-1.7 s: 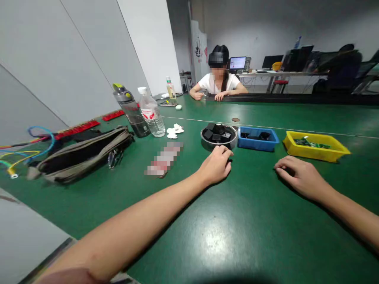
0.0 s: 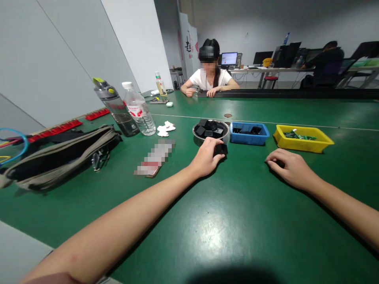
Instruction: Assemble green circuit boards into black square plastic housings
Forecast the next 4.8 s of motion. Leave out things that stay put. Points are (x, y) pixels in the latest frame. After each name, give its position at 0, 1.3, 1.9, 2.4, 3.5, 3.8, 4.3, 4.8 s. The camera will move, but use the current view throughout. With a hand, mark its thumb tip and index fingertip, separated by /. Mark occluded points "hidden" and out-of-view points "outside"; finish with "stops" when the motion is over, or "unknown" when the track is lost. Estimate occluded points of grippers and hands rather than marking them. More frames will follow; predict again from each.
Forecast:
black square plastic housing: (220, 149) (249, 171) (249, 174) (249, 176) (248, 175) (248, 175) (247, 176) (245, 174)
left hand: (222, 155)/(224, 144) (248, 178)/(246, 166) (247, 182)/(246, 169) (247, 183)/(243, 171) (248, 184)/(245, 173) (248, 183)/(245, 173) (245, 180)/(244, 170) (246, 181)/(245, 170)
right hand: (267, 161)/(267, 165) (250, 181)/(249, 167) (252, 186)/(250, 169) (258, 179)/(247, 170) (252, 183)/(251, 171) (251, 185)/(252, 168) (251, 187)/(252, 170) (249, 185)/(246, 167)

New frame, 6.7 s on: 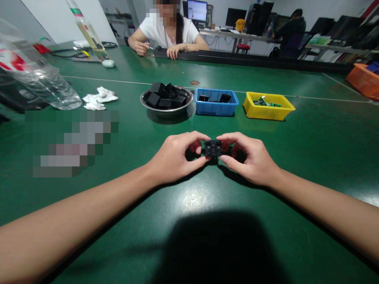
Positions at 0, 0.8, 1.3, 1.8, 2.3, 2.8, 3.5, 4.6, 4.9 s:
black square plastic housing: (213, 149) (213, 151) (214, 151) (214, 152) (214, 152) (214, 151) (216, 154) (218, 158) (218, 158)
left hand: (208, 157)/(209, 145) (208, 159)/(209, 147) (208, 159)/(209, 147) (208, 159)/(209, 146) (207, 159)/(209, 146) (207, 159)/(209, 146) (207, 160)/(210, 147) (213, 167)/(213, 152) (214, 166)/(213, 152)
right hand: (221, 159)/(217, 142) (222, 160)/(216, 144) (223, 159)/(216, 145) (224, 160)/(216, 145) (227, 157)/(217, 146) (224, 159)/(217, 145) (224, 162)/(218, 148) (227, 161)/(222, 153) (227, 160)/(222, 152)

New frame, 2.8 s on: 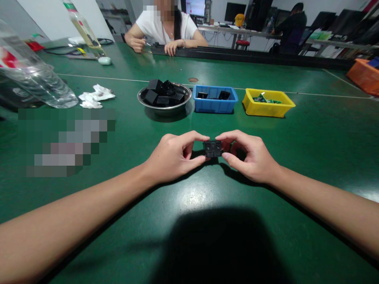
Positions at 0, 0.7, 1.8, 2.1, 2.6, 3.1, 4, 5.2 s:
black square plastic housing: (213, 149) (215, 152) (217, 156) (217, 155) (216, 156) (215, 157) (216, 151) (208, 152)
left hand: (206, 157)/(208, 144) (206, 159)/(209, 145) (212, 165)/(212, 150) (213, 164)/(212, 150) (210, 162)/(212, 149) (207, 160)/(212, 147) (208, 158)/(213, 142) (212, 161)/(209, 147)
right hand: (223, 157)/(215, 143) (223, 160)/(217, 145) (226, 159)/(221, 151) (226, 158)/(221, 150) (225, 154)/(222, 150) (223, 155)/(222, 152) (224, 148)/(223, 145) (215, 165)/(214, 144)

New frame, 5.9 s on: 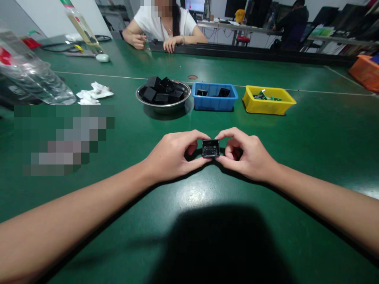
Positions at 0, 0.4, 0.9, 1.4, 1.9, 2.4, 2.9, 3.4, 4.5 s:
left hand: (210, 158)/(209, 144) (211, 159)/(209, 144) (210, 160)/(209, 145) (210, 161)/(208, 146) (211, 162)/(208, 144) (188, 125)/(178, 133) (185, 133)/(177, 134) (188, 136)/(182, 136) (192, 138)/(190, 138)

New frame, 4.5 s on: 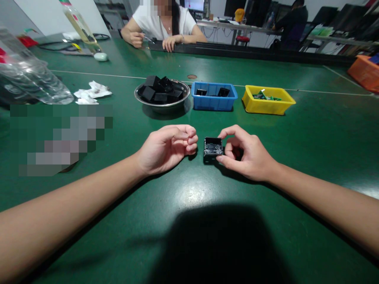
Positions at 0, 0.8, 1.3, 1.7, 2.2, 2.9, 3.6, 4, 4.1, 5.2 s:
left hand: (191, 138)/(189, 138) (204, 150)/(197, 138) (206, 148)/(199, 140) (208, 148)/(198, 139) (205, 147)/(203, 141) (207, 151)/(209, 140) (207, 155)/(208, 140) (211, 157)/(208, 140) (212, 156)/(209, 141) (211, 160)/(210, 144)

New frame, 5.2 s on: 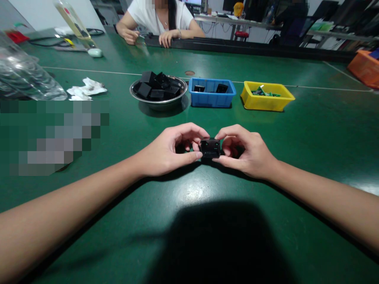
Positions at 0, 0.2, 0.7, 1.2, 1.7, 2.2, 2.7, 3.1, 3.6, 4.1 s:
left hand: (208, 158)/(208, 141) (208, 157)/(208, 140) (208, 156)/(207, 141) (208, 156)/(207, 142) (204, 149)/(206, 143) (205, 158)/(208, 141) (206, 156)/(208, 145) (204, 157)/(207, 145) stops

